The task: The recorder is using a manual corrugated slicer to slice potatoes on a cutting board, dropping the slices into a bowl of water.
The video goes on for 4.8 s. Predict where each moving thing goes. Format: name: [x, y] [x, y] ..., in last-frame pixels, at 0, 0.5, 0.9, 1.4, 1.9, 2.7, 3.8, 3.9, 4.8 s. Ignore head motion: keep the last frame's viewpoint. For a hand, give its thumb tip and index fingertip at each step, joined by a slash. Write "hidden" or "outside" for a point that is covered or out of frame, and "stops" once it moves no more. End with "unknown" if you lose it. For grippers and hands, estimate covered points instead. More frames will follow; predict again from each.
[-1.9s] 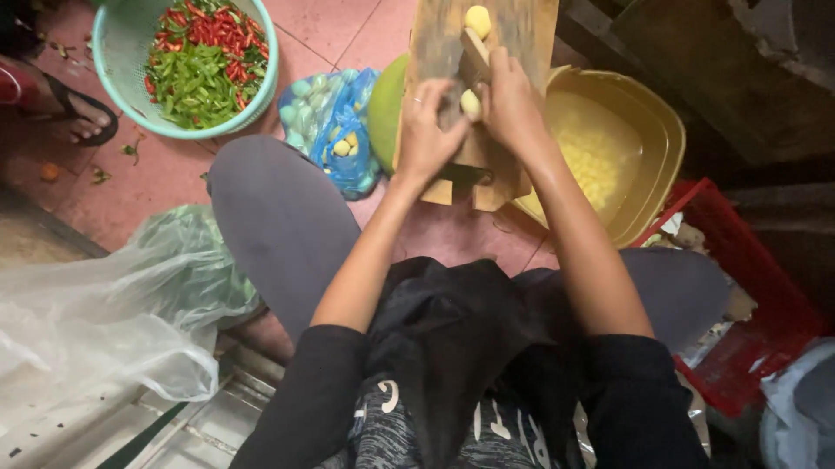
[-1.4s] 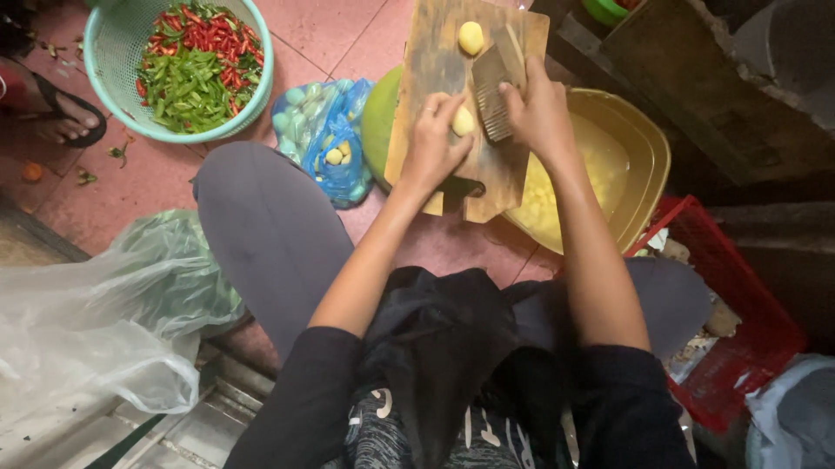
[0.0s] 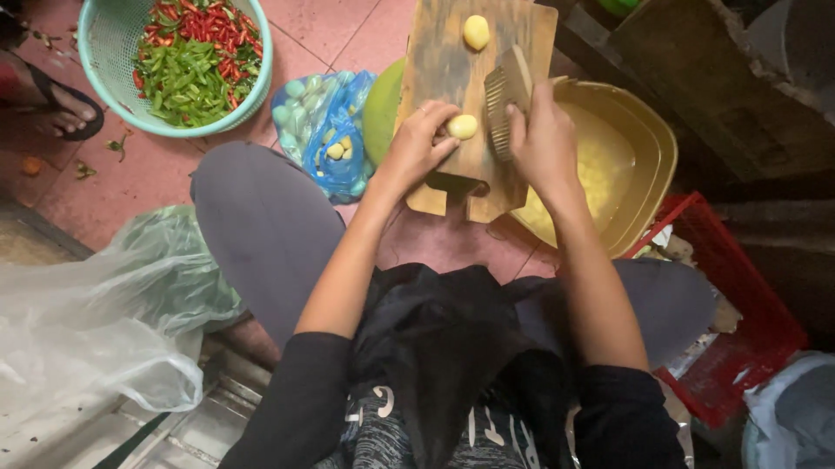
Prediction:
corrugated slicer with wooden handle: [506, 98] [477, 83] [492, 93] [785, 117] [673, 108] [481, 68] [513, 78] [509, 70] [773, 127]
peeled potato: [462, 126] [463, 133] [466, 130] [508, 97] [489, 118] [470, 122] [484, 121] [486, 124] hidden
left hand: [458, 143]/[458, 116] [461, 139]/[463, 123] [465, 148]/[468, 114] [616, 188]/[638, 160] [500, 135]/[497, 106] [467, 136]/[468, 128] [482, 130]/[485, 111] [486, 131]/[489, 110] [569, 50]/[569, 43]
right hand: [513, 105]/[530, 86] [482, 108]/[497, 95] [495, 106]/[508, 92] [785, 120]/[810, 106] [674, 113]/[693, 106] [484, 95]/[502, 83] [518, 94]/[535, 73] [512, 93]/[530, 81] [780, 138]/[820, 119]

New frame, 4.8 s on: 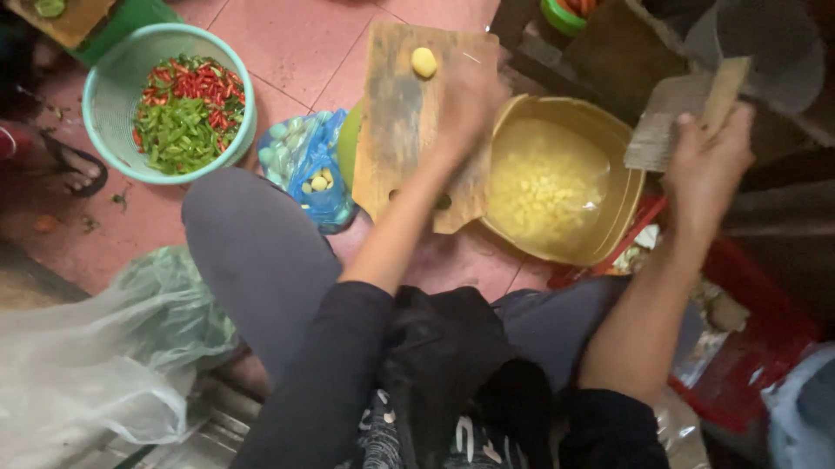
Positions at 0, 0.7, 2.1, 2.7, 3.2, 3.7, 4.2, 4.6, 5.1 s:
corrugated slicer with wooden handle: [685, 115] [651, 82] [444, 78] [479, 96] [449, 97] [447, 102] [424, 90] [419, 94] [600, 120]
peeled potato: [423, 61] [437, 121] [435, 129] [436, 150] [437, 147] [425, 142] [422, 140] [420, 139] hidden
left hand: [498, 71]/[498, 65] [448, 134]/[437, 107] [439, 146]/[434, 119] [432, 159]/[437, 134] [436, 153]/[436, 137] [423, 153]/[425, 135] [423, 148]/[423, 135] [422, 149]/[417, 129] [552, 180]/[557, 151]
right hand: [693, 124]/[723, 101] [648, 95]/[662, 78] [450, 83]/[463, 66] [483, 103]/[497, 87] [452, 115]/[466, 94] [453, 112]/[468, 97] [434, 110]/[445, 94] [427, 117]/[439, 103] [599, 143]/[618, 127]

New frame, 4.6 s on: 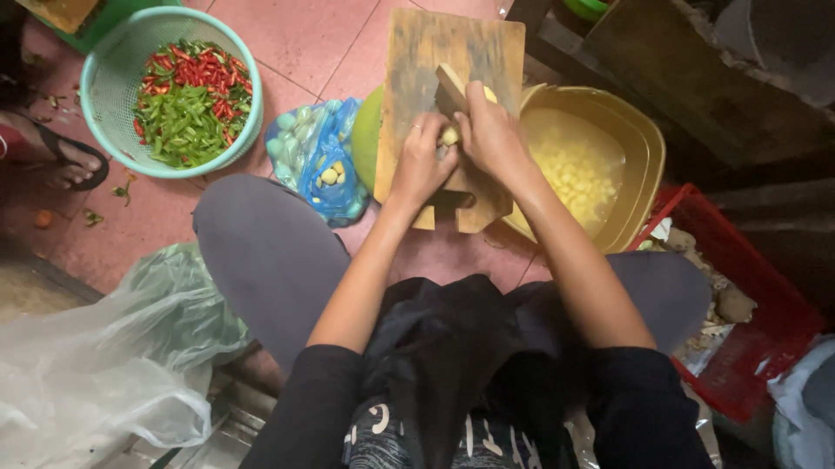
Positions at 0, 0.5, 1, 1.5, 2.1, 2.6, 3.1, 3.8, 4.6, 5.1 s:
corrugated slicer with wooden handle: [450, 89] [640, 118] [694, 125] [484, 85] [453, 77] [612, 113] [470, 82] [671, 118] [679, 124] [684, 128]
peeled potato half: [489, 95] [489, 95] [471, 112] [461, 119] [448, 121] [461, 126] hidden hidden hidden hidden
left hand: [451, 146]/[447, 125] [586, 180]/[593, 150] [472, 119]/[474, 104] [452, 124]/[455, 114] [451, 126]/[452, 107] [452, 136]/[454, 119] [457, 131]/[458, 125] [569, 161]/[573, 137] [337, 170]/[339, 167] [276, 140]/[295, 135]
right hand: [458, 113]/[471, 98] [637, 142]/[658, 125] [695, 137]/[723, 117] [491, 96]/[503, 74] [465, 106]/[471, 83] [592, 129]/[617, 107] [473, 107]/[483, 84] [662, 138]/[693, 115] unknown

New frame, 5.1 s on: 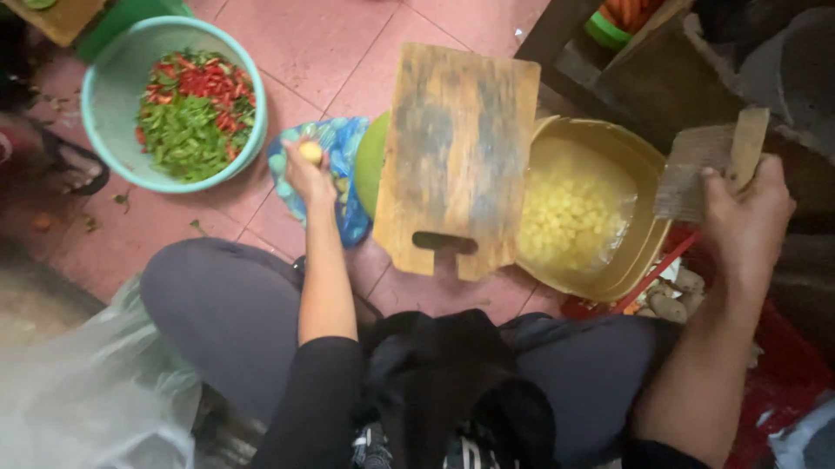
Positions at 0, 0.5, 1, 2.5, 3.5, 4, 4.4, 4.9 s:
corrugated slicer with wooden handle: [711, 167] [582, 147] [535, 117] [489, 116] [467, 110] [466, 106] [494, 102] [504, 115]
peeled potato: [311, 151] [478, 156] [479, 147] [475, 154] [464, 152] [465, 153] [465, 153] [459, 167]
left hand: [292, 146]/[312, 140] [489, 171]/[484, 142] [481, 166]/[485, 136] [470, 164]/[470, 155] [462, 159]/[460, 155] [462, 153]/[463, 145] [462, 161]/[464, 138] [446, 179]/[445, 158]
right hand: [720, 182]/[739, 177] [588, 157]/[608, 138] [539, 125]/[559, 114] [495, 136]/[510, 110] [473, 135]/[487, 117] [471, 125]/[484, 99] [496, 112]/[514, 84] [506, 120]/[518, 97]

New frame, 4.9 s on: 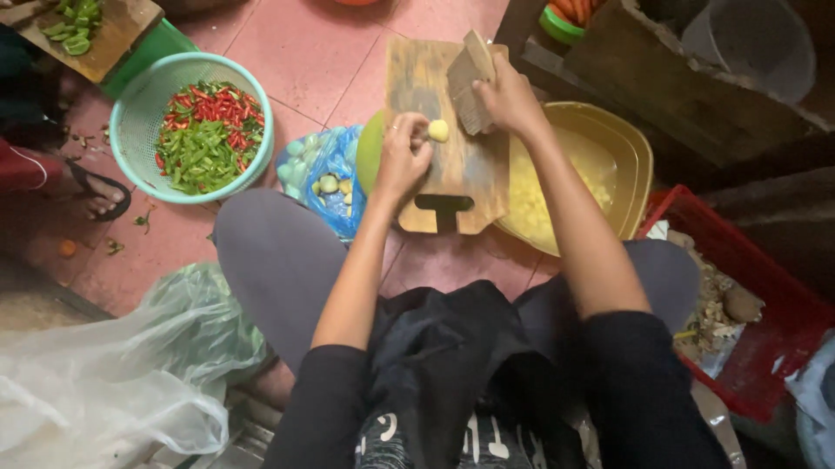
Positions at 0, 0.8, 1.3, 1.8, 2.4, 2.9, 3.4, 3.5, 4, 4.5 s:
corrugated slicer with wooden handle: [471, 81] [419, 86] [518, 75] [465, 109] [462, 102] [437, 99] [588, 104] [632, 109] [581, 97] [448, 85]
peeled potato half: hidden [463, 91] [463, 91] [463, 91] [463, 91] [463, 91] [463, 91] [463, 91] [456, 112] [438, 123]
left hand: [429, 142]/[425, 122] [425, 132]/[425, 120] [433, 144]/[444, 124] [447, 151]/[447, 125] [445, 146]/[441, 128] [445, 147]/[444, 128] [540, 152]/[553, 138] [550, 132]/[562, 119] [460, 126]/[456, 104] [436, 128]/[436, 120]
right hand: [473, 83]/[481, 64] [431, 108]/[438, 93] [516, 78]/[526, 64] [475, 125]/[484, 109] [469, 114]/[479, 92] [450, 119]/[457, 105] [582, 121]/[601, 109] [628, 113]/[647, 103] [581, 99]/[591, 84] [454, 94]/[465, 78]

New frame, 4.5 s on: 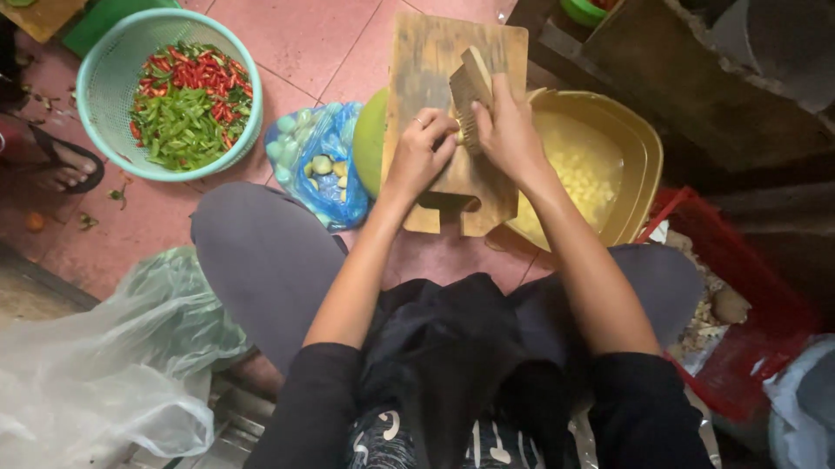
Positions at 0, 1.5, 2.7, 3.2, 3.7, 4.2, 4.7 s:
corrugated slicer with wooden handle: [471, 91] [513, 98] [698, 133] [716, 152] [747, 133] [724, 97] [709, 82]
peeled potato half: [455, 132] [489, 132] hidden hidden hidden hidden hidden
peeled potato: hidden hidden hidden hidden hidden [372, 92] [444, 116]
left hand: [453, 137]/[453, 128] [486, 144]/[482, 119] [483, 106]/[480, 91] [339, 190]/[337, 177] [335, 184]/[330, 184] [383, 109]/[360, 76] [436, 106]/[438, 82]
right hand: [477, 102]/[490, 85] [519, 112]/[534, 93] [710, 145]/[708, 152] [743, 152]/[732, 162] [756, 156]/[793, 131] [728, 118]/[768, 86] [710, 98]/[732, 80]

